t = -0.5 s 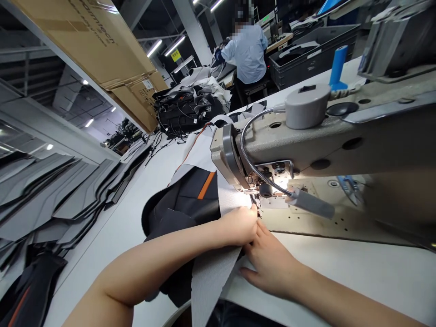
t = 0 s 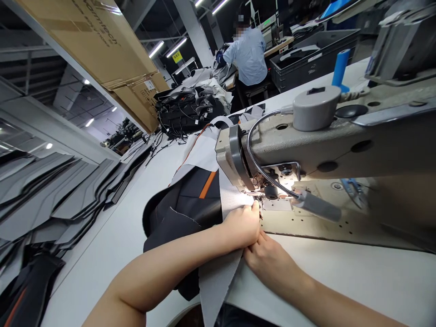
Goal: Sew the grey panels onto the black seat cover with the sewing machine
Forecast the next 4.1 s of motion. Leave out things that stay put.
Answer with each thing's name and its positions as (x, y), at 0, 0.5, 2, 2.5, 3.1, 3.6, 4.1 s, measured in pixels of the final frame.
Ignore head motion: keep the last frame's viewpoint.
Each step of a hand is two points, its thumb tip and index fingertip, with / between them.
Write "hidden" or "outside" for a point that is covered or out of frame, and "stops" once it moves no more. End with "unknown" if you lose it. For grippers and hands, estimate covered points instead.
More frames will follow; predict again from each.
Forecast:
black seat cover with orange stripe: (187, 211) (188, 214) (190, 226) (185, 234) (191, 226) (192, 217) (193, 214)
grey fabric panel: (225, 256) (233, 248) (258, 237) (256, 225) (247, 223) (248, 208) (242, 199)
left hand: (254, 222)/(255, 204) (255, 219)/(257, 222) (213, 255)/(214, 230) (256, 254)/(269, 250) (246, 252)/(255, 246) (245, 228)/(254, 221) (252, 227)/(264, 220)
right hand: (252, 249)/(243, 239) (265, 255)/(249, 240) (250, 257)/(245, 248) (252, 294)/(227, 271) (242, 288)/(227, 279) (254, 257)/(241, 257) (248, 261)/(231, 245)

